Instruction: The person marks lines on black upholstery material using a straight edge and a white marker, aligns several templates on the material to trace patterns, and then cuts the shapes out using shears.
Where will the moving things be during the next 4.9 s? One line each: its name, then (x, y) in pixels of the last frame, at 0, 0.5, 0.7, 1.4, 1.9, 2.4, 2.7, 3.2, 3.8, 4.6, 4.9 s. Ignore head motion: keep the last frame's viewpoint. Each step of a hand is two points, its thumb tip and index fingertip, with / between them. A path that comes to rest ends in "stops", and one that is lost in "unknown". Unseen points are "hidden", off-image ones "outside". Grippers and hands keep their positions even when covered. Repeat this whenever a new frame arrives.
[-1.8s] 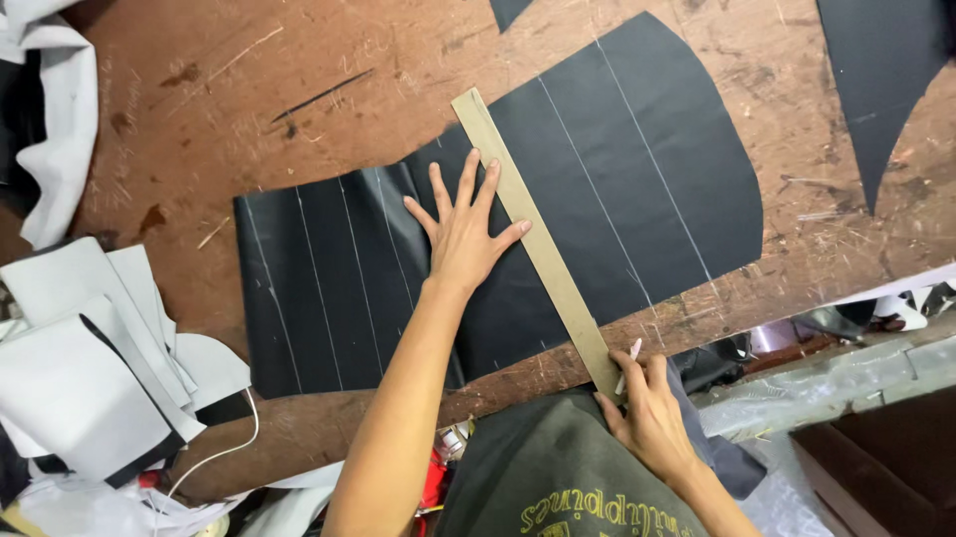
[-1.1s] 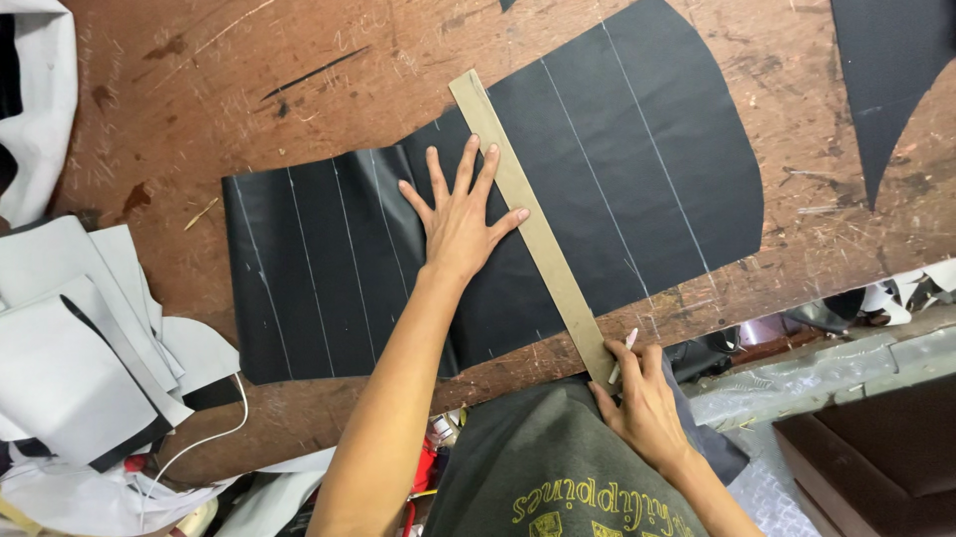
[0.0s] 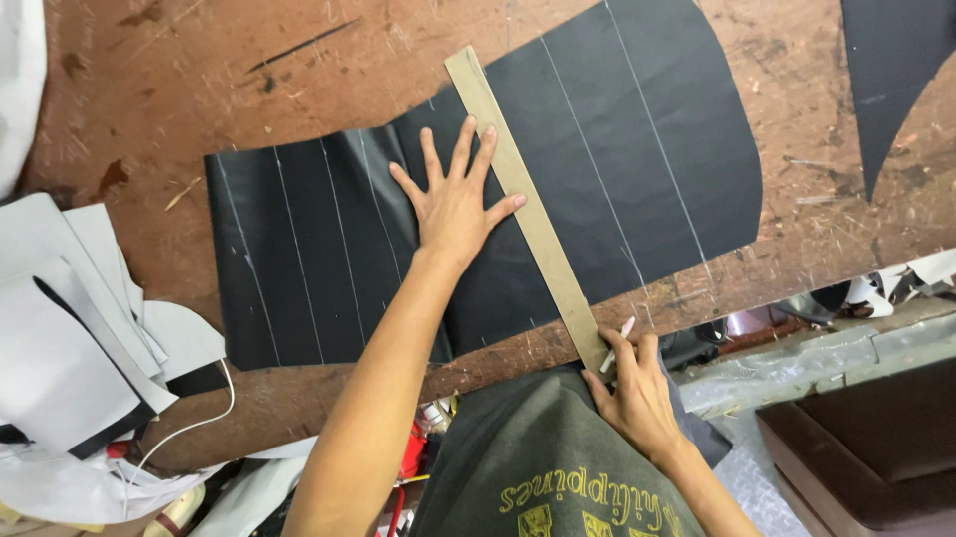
tan straight edge ruler: (530, 215) (532, 217) (530, 225) (520, 213) (518, 212) (508, 232) (503, 219) (444, 256) (438, 257) (445, 243) (435, 243)
white marker: (621, 337) (653, 270) (556, 183) (515, 159) (627, 306) (599, 321) (571, 321) (524, 352) (526, 362) (536, 364) (541, 363)
black upholstery panel with curved end: (597, 172) (601, 178) (596, 176) (582, 167) (587, 170) (541, 192) stops
black lined template with white backing: (314, 249) (314, 249) (314, 249) (314, 249) (314, 249) (283, 279) (250, 289) (216, 282) stops
left hand: (525, 203)/(487, 130) (528, 225)/(488, 128) (527, 229)/(485, 131) (522, 224)/(481, 127) (520, 224)/(477, 130) (341, 275)/(310, 252) (238, 317)/(202, 305) (387, 226)/(363, 183) (413, 208)/(389, 161) unknown
right hand: (584, 374)/(604, 327) (635, 300)/(627, 271) (565, 210)/(564, 170) (555, 182)/(522, 159) (644, 350)/(623, 320) (556, 363)/(588, 327) (553, 352)/(562, 336) (489, 386)/(504, 362) (479, 395)/(508, 365) (488, 396)/(516, 369) (495, 396)/(520, 371)

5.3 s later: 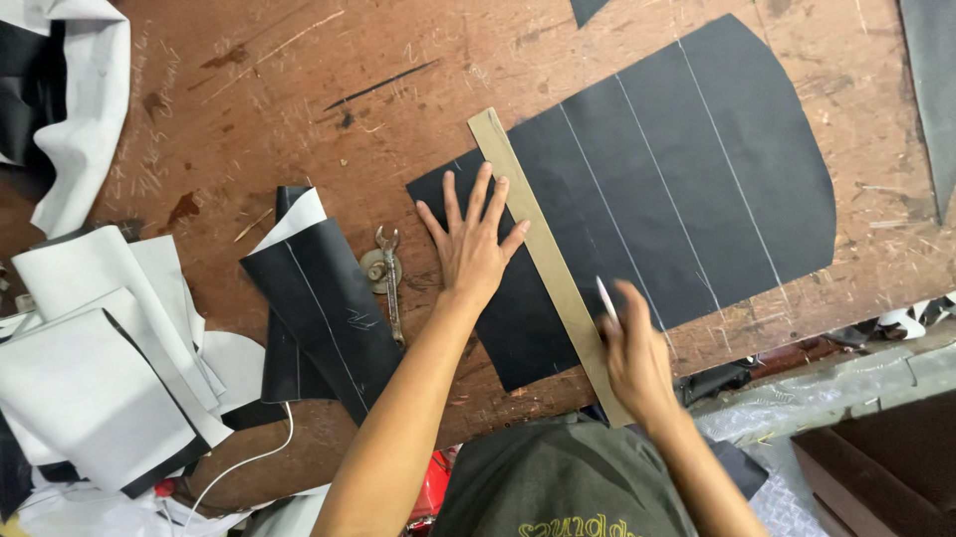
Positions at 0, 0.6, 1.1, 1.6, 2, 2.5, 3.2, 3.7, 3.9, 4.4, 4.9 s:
tan straight edge ruler: (551, 270) (550, 267) (549, 263) (550, 263) (547, 258) (523, 277) (494, 298) (494, 295) stops
white marker: (606, 300) (533, 146) (529, 141) (520, 143) (618, 373) (610, 392) (587, 409) (585, 405) (584, 405) (588, 405) (594, 387)
left hand: (531, 225)/(503, 178) (544, 252)/(509, 176) (545, 249)/(512, 173) (544, 252)/(512, 177) (544, 250)/(511, 175) (521, 265)/(489, 190) (489, 283)/(451, 210) stops
right hand: (613, 321)/(614, 289) (547, 159)/(541, 144) (546, 150)/(539, 136) (540, 163)/(528, 147) (645, 393)/(629, 364) (596, 423)/(597, 406) (570, 438)/(574, 422) (571, 436)/(574, 421) (571, 437)/(573, 421) (573, 436)/(576, 422) (576, 408)/(575, 379)

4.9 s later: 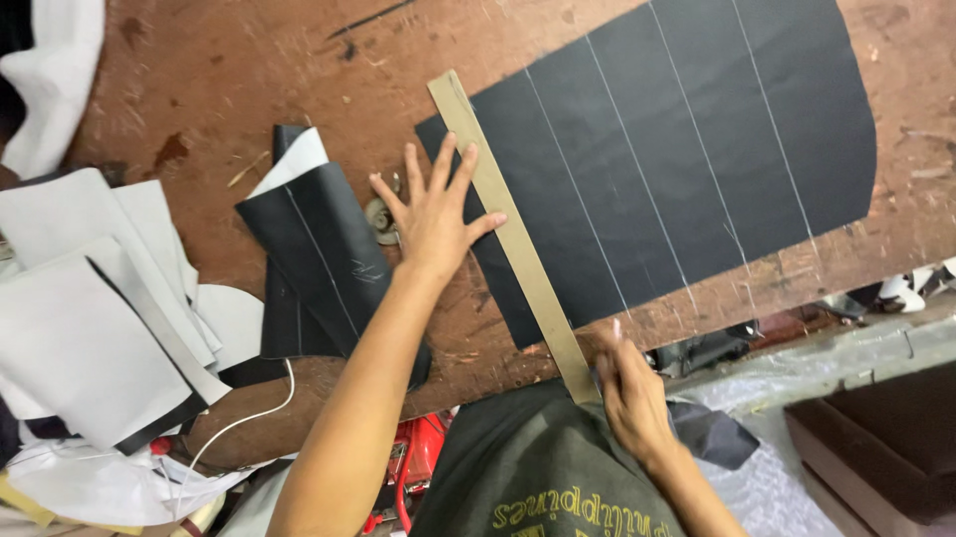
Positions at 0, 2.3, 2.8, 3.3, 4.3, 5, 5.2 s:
tan straight edge ruler: (515, 239) outside outside outside stops
white marker: (615, 331) (781, 193) outside (692, 92) (747, 67) (774, 125) (796, 125)
black lined template with white backing: (318, 251) hidden hidden hidden (534, 141) (539, 157) (545, 158)
right hand: (597, 352)/(596, 324) (738, 230)/(732, 227) (917, 62)/(909, 54) (700, 154)/(688, 129) (690, 168)/(727, 79) (761, 221)/(750, 133) (782, 164)/(776, 141)

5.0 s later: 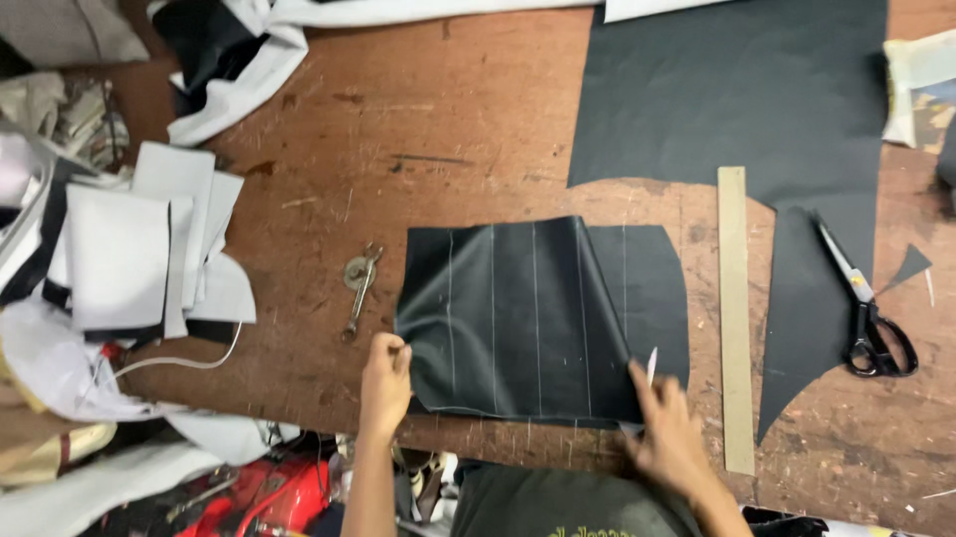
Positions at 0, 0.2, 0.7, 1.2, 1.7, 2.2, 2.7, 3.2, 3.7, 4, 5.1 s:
white marker: (651, 365) (661, 369) (679, 375) (711, 196) (712, 299) (629, 309) (536, 321) (546, 301) (549, 314) (506, 291) (657, 376)
black upholstery panel with curved end: (642, 298) (642, 298) (642, 298) (642, 298) (538, 202) (558, 221) (487, 304) (503, 265) (186, 217) (328, 243) (557, 338)
black lined template with white backing: (511, 321) (508, 319) (517, 386) (530, 331) (545, 308) (579, 316) (423, 303) hidden hidden hidden (479, 272)
left hand: (409, 343)/(404, 339) (407, 347)/(418, 334) (370, 383)/(369, 358) (383, 258)/(374, 253) (420, 309)/(396, 282) (467, 319)/(445, 306) (420, 311)/(422, 315) (488, 308)/(485, 306) (201, 278)/(209, 255) (334, 274)/(323, 231) (499, 332)/(491, 300)
right hand: (629, 434)/(634, 362) (650, 395)/(644, 371) (685, 419)/(678, 391) (687, 230)/(692, 230) (659, 323)/(687, 316) (638, 313)/(668, 313) (506, 316)/(526, 295) (526, 341)/(538, 318) (519, 324)/(528, 316) (487, 311)/(495, 304) (620, 375)/(632, 370)

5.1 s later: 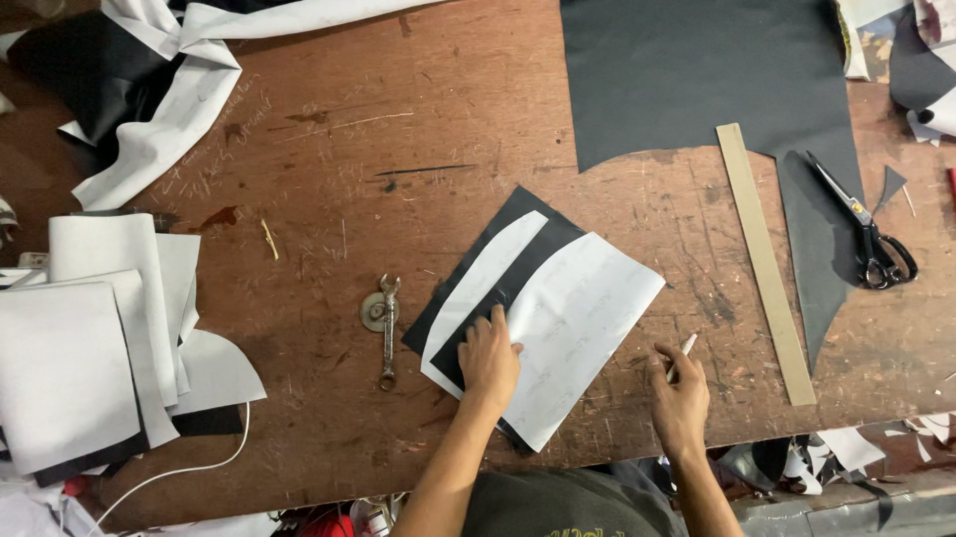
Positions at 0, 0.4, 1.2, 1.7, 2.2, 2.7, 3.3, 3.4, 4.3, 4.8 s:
white marker: (686, 349) hidden hidden hidden hidden (672, 201) (723, 230) (724, 236) (570, 337) (564, 334)
black upholstery panel with curved end: (575, 336) (656, 377) (608, 317) (757, 244) (546, 138) (544, 136) (571, 158) (570, 160) (532, 235) (528, 236)
black lined template with white backing: (485, 291) (522, 318) (382, 252) (344, 243) stops
left hand: (518, 347)/(500, 315) (647, 442)/(656, 408) (317, 274)/(281, 241) (595, 362)/(599, 312) (563, 337)/(562, 304) (548, 283)/(548, 253) (558, 267)/(558, 243) (549, 274)/(556, 250) (565, 366)/(572, 305) (562, 369)/(570, 306)
right hand: (652, 358)/(657, 348) (675, 376)/(670, 367) (730, 347)/(736, 329) (787, 158)/(773, 144) outside (642, 221)/(661, 220) (692, 247)/(703, 255) (690, 258)/(702, 264) (591, 349)/(579, 332) (591, 348)/(568, 326)

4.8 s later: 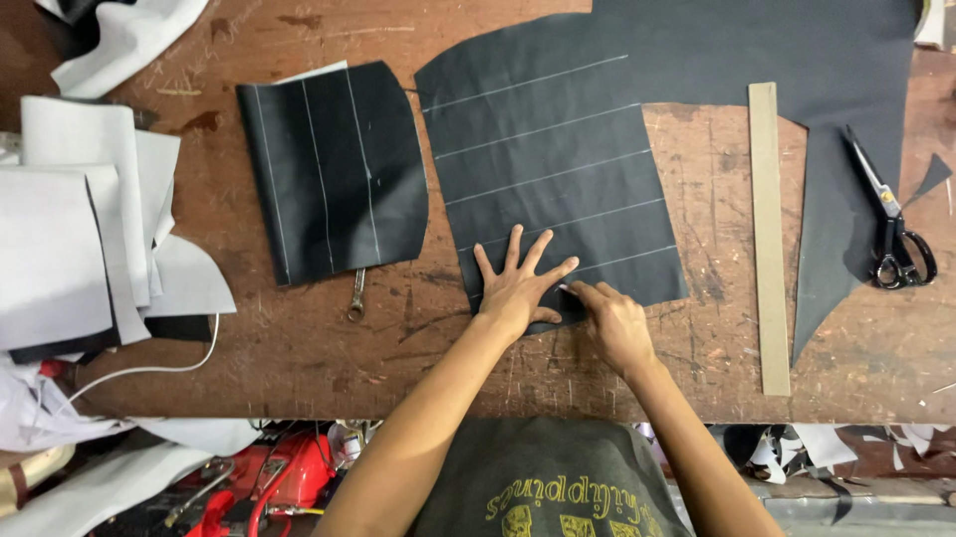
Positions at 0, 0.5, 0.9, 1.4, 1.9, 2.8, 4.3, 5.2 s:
white marker: (565, 288) (582, 288) (658, 262) (704, 247) (723, 242) (598, 214) hidden (629, 326)
black upholstery panel with curved end: (545, 179) (548, 168) (549, 182) (574, 200) (591, 194) (539, 126) outside (178, 95)
black lined template with white backing: (333, 172) (333, 172) (333, 172) (333, 172) (419, 98) hidden hidden hidden
left hand: (556, 322)/(577, 261) (562, 320)/(581, 259) (562, 331)/(579, 268) (443, 235)/(429, 206) (390, 145)/(370, 121) (641, 247)/(637, 202) (103, 286)/(2, 307) unknown
right hand: (590, 306)/(571, 280) (604, 308)/(587, 285) (679, 286)/(666, 261) (655, 270)/(683, 267) (677, 265)/(697, 258) (617, 250)/(641, 246) unknown

